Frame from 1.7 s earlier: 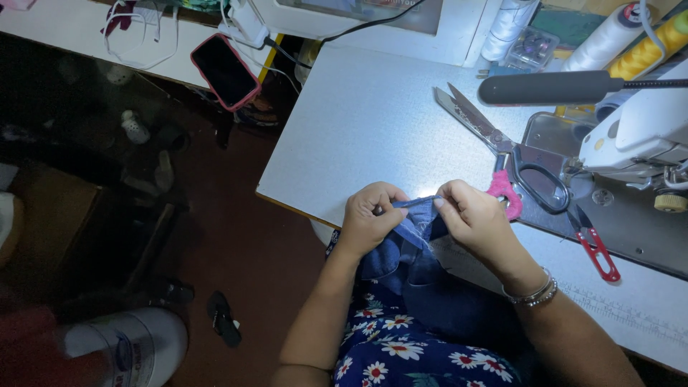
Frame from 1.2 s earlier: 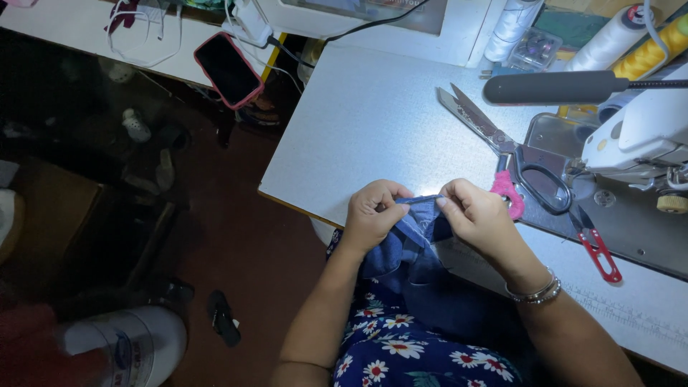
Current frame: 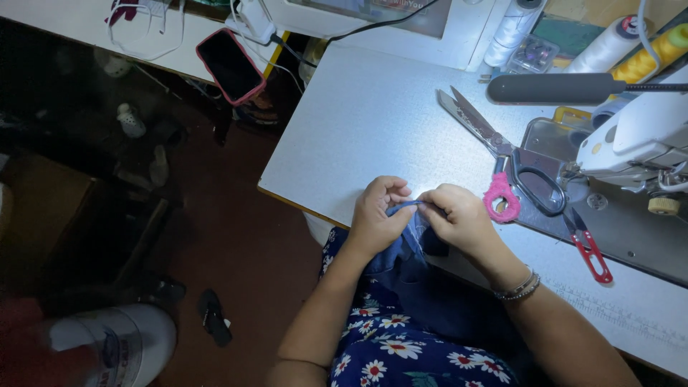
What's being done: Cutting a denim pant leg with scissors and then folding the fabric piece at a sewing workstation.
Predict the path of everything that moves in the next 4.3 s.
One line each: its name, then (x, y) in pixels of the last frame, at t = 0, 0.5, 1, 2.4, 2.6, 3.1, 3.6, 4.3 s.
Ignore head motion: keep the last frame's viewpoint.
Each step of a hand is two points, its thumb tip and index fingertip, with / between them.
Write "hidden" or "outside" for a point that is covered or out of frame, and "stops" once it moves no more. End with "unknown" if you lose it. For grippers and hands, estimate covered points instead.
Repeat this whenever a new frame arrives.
blue denim pant leg piece: (413, 236) (404, 237) (416, 223) (407, 258) (414, 261) (423, 188) (387, 161) (379, 167)
left hand: (411, 208)/(402, 183) (380, 222)/(388, 226) (431, 243)/(426, 250) (393, 226)/(408, 224) (397, 252)/(408, 259) (403, 174)/(400, 183) (443, 188)/(442, 177) (433, 186)/(426, 189)
right hand: (421, 207)/(419, 201) (424, 209)/(424, 205) (433, 205)/(431, 204) (429, 229)/(423, 229) (439, 222)/(432, 224) (482, 192)/(470, 194) (480, 177)/(469, 169) (468, 191)/(461, 194)

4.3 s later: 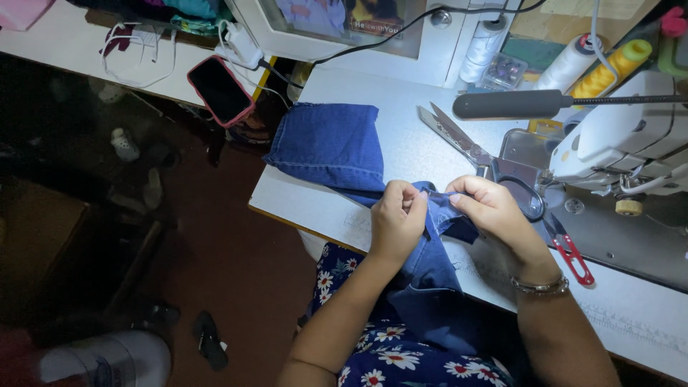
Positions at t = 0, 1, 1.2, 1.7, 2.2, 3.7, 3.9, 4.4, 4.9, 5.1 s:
left hand: (421, 196)/(414, 200) (445, 235)/(446, 231) (437, 225)/(431, 226) (432, 217)/(423, 221) (421, 217)/(420, 222) (415, 203)/(405, 197) (416, 202)/(409, 188) (412, 206)/(418, 197) (420, 208)/(440, 211) (422, 208)/(442, 210)

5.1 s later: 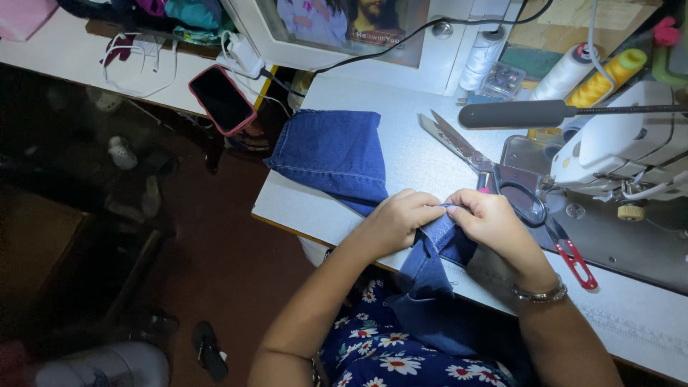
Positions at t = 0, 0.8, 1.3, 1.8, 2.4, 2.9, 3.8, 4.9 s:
left hand: (427, 213)/(447, 214) (405, 222)/(433, 217) (405, 220)/(431, 219) (410, 221)/(430, 215) (432, 223)/(429, 215) (434, 225)/(428, 214) (419, 224)/(413, 215) (421, 223)/(413, 215)
right hand: (449, 210)/(447, 210) (459, 218)/(450, 211) (458, 228)/(458, 226) (445, 233)/(444, 234) (442, 232)/(437, 231) (435, 230)/(435, 232) (453, 222)/(452, 230) (451, 225)/(452, 230)

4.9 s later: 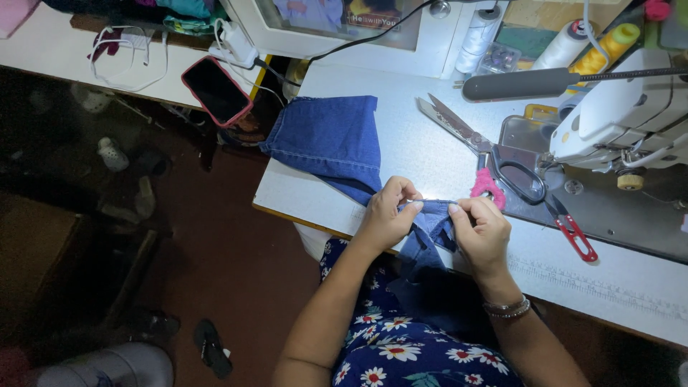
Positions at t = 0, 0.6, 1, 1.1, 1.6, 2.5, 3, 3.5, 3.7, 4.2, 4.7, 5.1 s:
left hand: (422, 204)/(414, 196) (421, 205)/(415, 198) (418, 209)/(411, 197) (415, 212)/(411, 197) (415, 219)/(406, 215) (406, 215)/(402, 218) (405, 213)/(396, 209) (405, 211)/(399, 204) (404, 211)/(399, 203) (403, 207)/(403, 198) (407, 214)/(397, 210) (406, 211)/(397, 210)
right hand: (452, 204)/(453, 209) (429, 209)/(427, 199) (433, 205)/(432, 203) (435, 204)/(434, 202) (440, 207)/(438, 210) (444, 212)/(445, 219) (439, 214)/(439, 217) (414, 216)/(408, 204) (414, 213)/(413, 210) stops

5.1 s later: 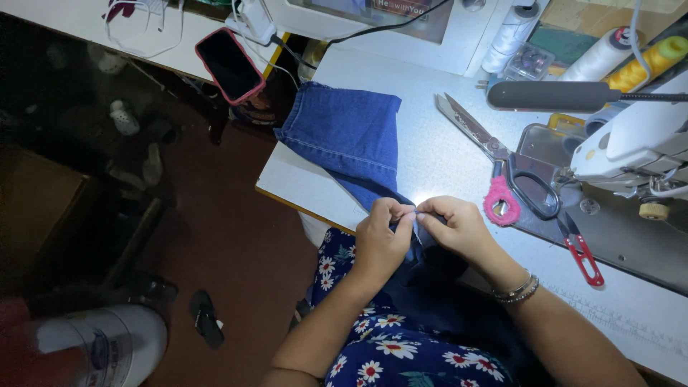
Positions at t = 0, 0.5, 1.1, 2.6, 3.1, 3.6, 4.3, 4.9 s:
blue denim pant leg piece: (378, 183) (378, 179) (372, 167) (369, 190) (369, 183) (371, 178) (395, 206) (386, 199)
left hand: (411, 213)/(401, 212) (411, 213)/(400, 206) (409, 210)/(398, 193) (384, 217)/(391, 218) (382, 213)/(385, 214) (386, 206)/(387, 205) (411, 234)/(406, 236) (401, 234)/(403, 244)

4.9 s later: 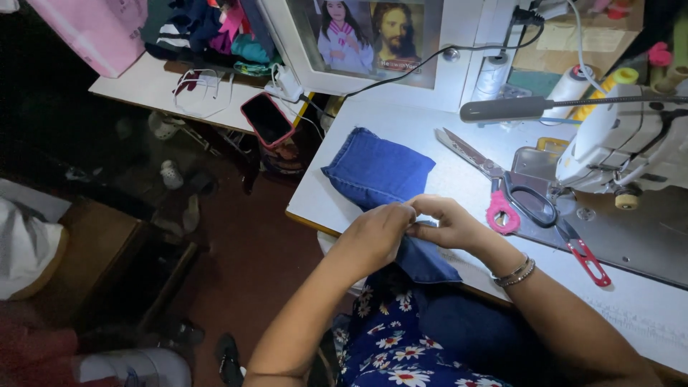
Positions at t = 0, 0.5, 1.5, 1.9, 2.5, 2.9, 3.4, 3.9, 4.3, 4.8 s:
blue denim pant leg piece: (392, 193) (397, 195) (414, 228) (413, 223) (413, 225) (413, 229) (411, 236) (412, 236) (411, 236) (395, 220)
left hand: (405, 217)/(407, 225) (406, 221)/(385, 200) (389, 190)/(378, 176) (383, 182)/(374, 176) (391, 190)/(379, 179) (378, 184)/(372, 187) (370, 195)/(358, 197) (372, 194)/(374, 208) (369, 192)/(369, 196) (373, 159)/(378, 161)
right hand: (403, 230)/(402, 225) (404, 213)/(407, 210) (423, 193)/(425, 194) (422, 193)/(425, 192) (422, 194)/(425, 191) (420, 199)/(423, 197) (420, 203)/(421, 198) (420, 203)/(423, 199) (417, 205)/(418, 202) (411, 208)/(414, 207)

